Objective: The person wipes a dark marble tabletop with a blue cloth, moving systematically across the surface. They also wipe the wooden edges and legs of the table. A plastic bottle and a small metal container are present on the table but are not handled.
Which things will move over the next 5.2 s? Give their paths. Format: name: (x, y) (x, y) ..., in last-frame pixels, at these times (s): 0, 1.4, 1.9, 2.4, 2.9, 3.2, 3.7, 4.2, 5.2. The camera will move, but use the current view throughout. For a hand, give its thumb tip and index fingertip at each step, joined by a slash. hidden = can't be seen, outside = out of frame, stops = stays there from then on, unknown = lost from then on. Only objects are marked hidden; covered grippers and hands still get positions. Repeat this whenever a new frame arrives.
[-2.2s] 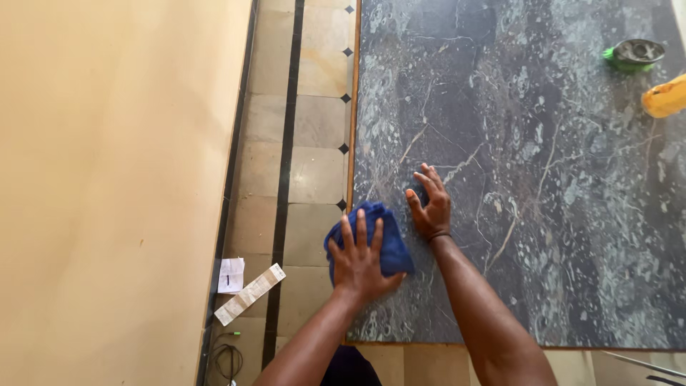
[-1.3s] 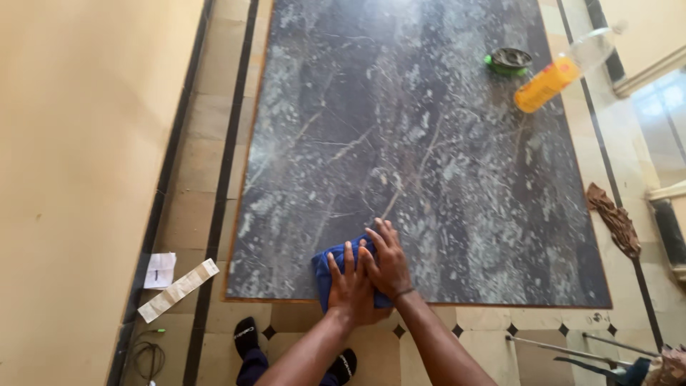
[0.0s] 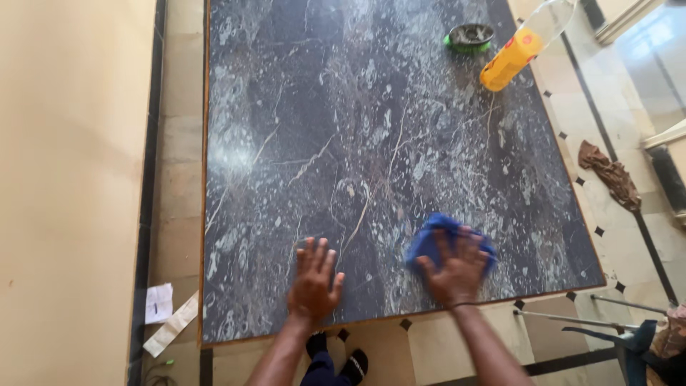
blue cloth: (450, 251) (516, 170) (581, 208) (325, 139) (359, 122) (523, 162) (391, 232) (547, 226) (485, 123)
left hand: (339, 273)/(330, 250) (458, 213)/(430, 192) (325, 225)/(294, 214) (305, 226)/(296, 222) (304, 225)/(292, 215) (308, 223)/(288, 213) (304, 240)/(290, 225) (352, 243)/(334, 224) (345, 169)/(328, 153)
right hand: (420, 258)/(439, 226) (484, 173)/(509, 143) (555, 193)/(580, 179) (297, 161)/(301, 125) (331, 143)/(341, 107) (492, 147)/(518, 135) (365, 257)/(369, 219) (514, 217)/(542, 198) (457, 119)/(480, 101)

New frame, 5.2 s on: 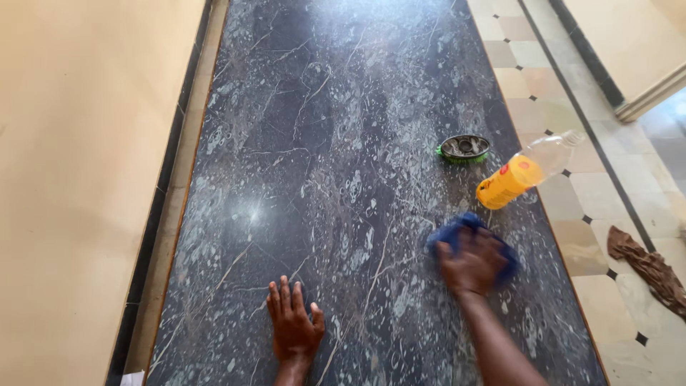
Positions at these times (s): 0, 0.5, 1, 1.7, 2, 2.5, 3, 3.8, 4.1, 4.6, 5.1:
blue cloth: (474, 251) (330, 252) (532, 271) (527, 299) (530, 293) (521, 282) (517, 281) (340, 364) (499, 299) (520, 245) (523, 225)
plastic bottle with yellow label: (523, 173) (523, 173) (523, 173) (523, 173) (523, 173) (435, 213) outside outside outside hidden hidden
left hand: (309, 303)/(293, 283) (302, 294)/(278, 275) (304, 292)/(284, 276) (385, 269)/(371, 252) (542, 203)/(494, 164) (462, 224)/(426, 198) outside outside outside (424, 280)/(410, 266) (473, 160)/(455, 127)
right hand: (441, 244)/(468, 225) (304, 279)/(307, 241) (498, 267)/(524, 247) (491, 302)/(511, 274) (494, 298)/(514, 268) (486, 289)/(505, 259) (485, 282)/(501, 252) outside/(316, 346) (461, 304)/(482, 273) (489, 247)/(507, 222) (492, 232)/(508, 206)

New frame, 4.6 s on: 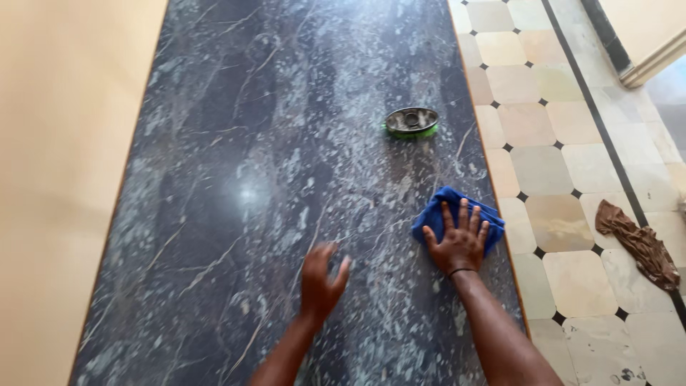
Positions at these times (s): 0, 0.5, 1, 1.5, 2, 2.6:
blue cloth: (458, 224) (460, 204) (466, 175) (316, 167) (439, 180) (215, 121)
oval scrub brush with green bristles: (412, 122) (415, 120) (234, 272) (203, 328) stops
left hand: (344, 262)/(333, 248) (420, 134)/(403, 99) (259, 276)/(218, 274) (276, 271)/(249, 263) (240, 234)/(213, 227) (240, 226)/(213, 219)
right hand: (426, 227)/(447, 201) (428, 212)/(447, 184) (433, 178)/(455, 154) (290, 187)/(297, 153) (404, 182)/(428, 157) (191, 139)/(198, 106)

